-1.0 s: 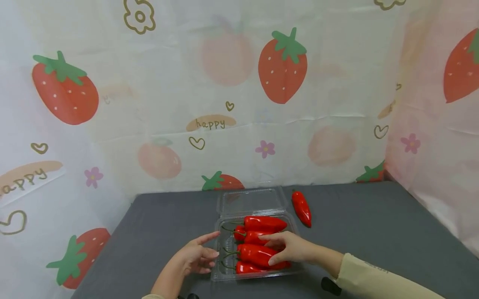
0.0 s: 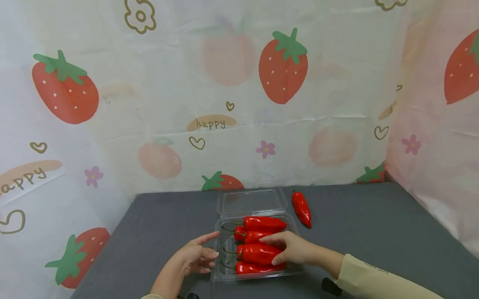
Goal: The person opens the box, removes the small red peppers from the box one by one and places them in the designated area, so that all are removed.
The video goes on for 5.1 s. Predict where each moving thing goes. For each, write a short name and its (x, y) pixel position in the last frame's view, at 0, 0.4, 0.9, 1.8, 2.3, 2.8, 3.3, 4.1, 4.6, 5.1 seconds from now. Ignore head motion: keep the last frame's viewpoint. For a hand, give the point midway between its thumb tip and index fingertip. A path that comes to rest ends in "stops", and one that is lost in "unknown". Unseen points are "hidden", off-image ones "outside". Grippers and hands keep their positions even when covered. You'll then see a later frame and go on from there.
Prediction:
red pepper: (263, 254) (266, 245) (267, 241) (284, 221) (295, 216) (306, 209) (313, 205) (319, 203) (321, 202) (323, 202)
left hand: (217, 237) (217, 237) (218, 227) stops
right hand: (260, 244) (262, 238) (264, 236) (279, 216) (290, 210) (299, 204) (303, 202) (311, 194) stops

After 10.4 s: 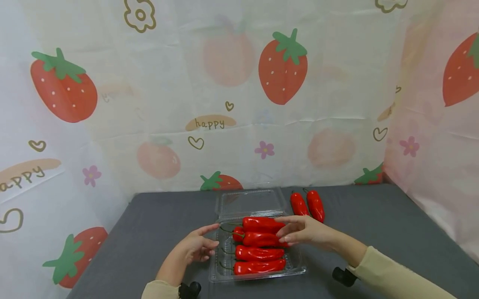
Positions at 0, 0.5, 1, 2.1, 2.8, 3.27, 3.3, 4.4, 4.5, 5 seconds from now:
red pepper: (260, 267) (260, 267) (257, 266) (257, 264) (263, 240) (275, 224) (276, 223) (306, 209) (309, 209) (321, 204)
right hand: (274, 222) (262, 239) (256, 252) (251, 255) (256, 231) (269, 215) (270, 215) (298, 199) (301, 198) (312, 193)

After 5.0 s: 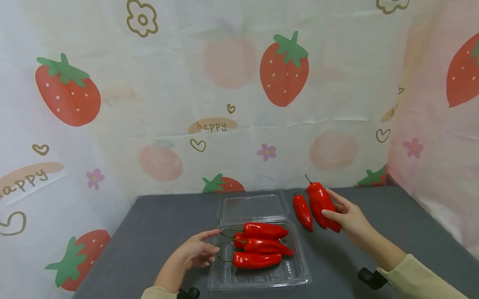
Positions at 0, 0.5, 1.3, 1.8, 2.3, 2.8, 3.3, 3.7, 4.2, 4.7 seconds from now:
red pepper: (324, 206) (331, 203) (339, 202) (337, 202) (340, 202) (343, 205) (341, 207) stops
right hand: (315, 195) (321, 192) (329, 191) (328, 192) (331, 192) (333, 194) (330, 197) (331, 197) (337, 197) (339, 198)

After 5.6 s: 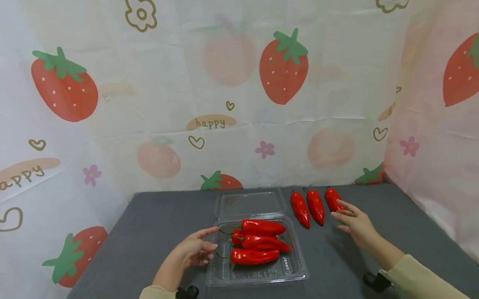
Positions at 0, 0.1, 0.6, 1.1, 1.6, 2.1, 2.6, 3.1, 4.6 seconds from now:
red pepper: (255, 257) (255, 257) (255, 257) (255, 257) (255, 257) (255, 257) (255, 257) (257, 266) (255, 269)
red pepper: (264, 243) (264, 243) (264, 243) (264, 243) (264, 243) (264, 243) (264, 243) (256, 248) (263, 253)
right hand: (325, 202) (324, 203) (311, 210) (301, 215) (291, 221) (279, 230) (261, 235) (256, 241) (250, 260)

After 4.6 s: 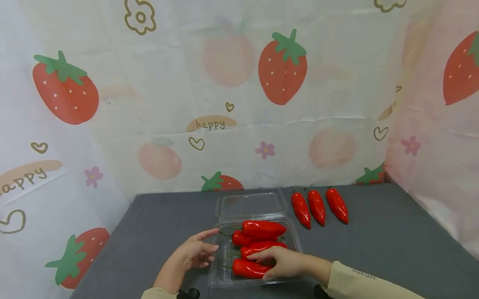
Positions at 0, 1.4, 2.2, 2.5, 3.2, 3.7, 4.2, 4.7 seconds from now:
red pepper: (255, 269) (271, 238) (302, 225) (308, 221) (322, 214) (332, 210) (340, 209) (344, 208)
right hand: (251, 260) (269, 227) (293, 213) (301, 209) (313, 204) (322, 199) (331, 196) (334, 195)

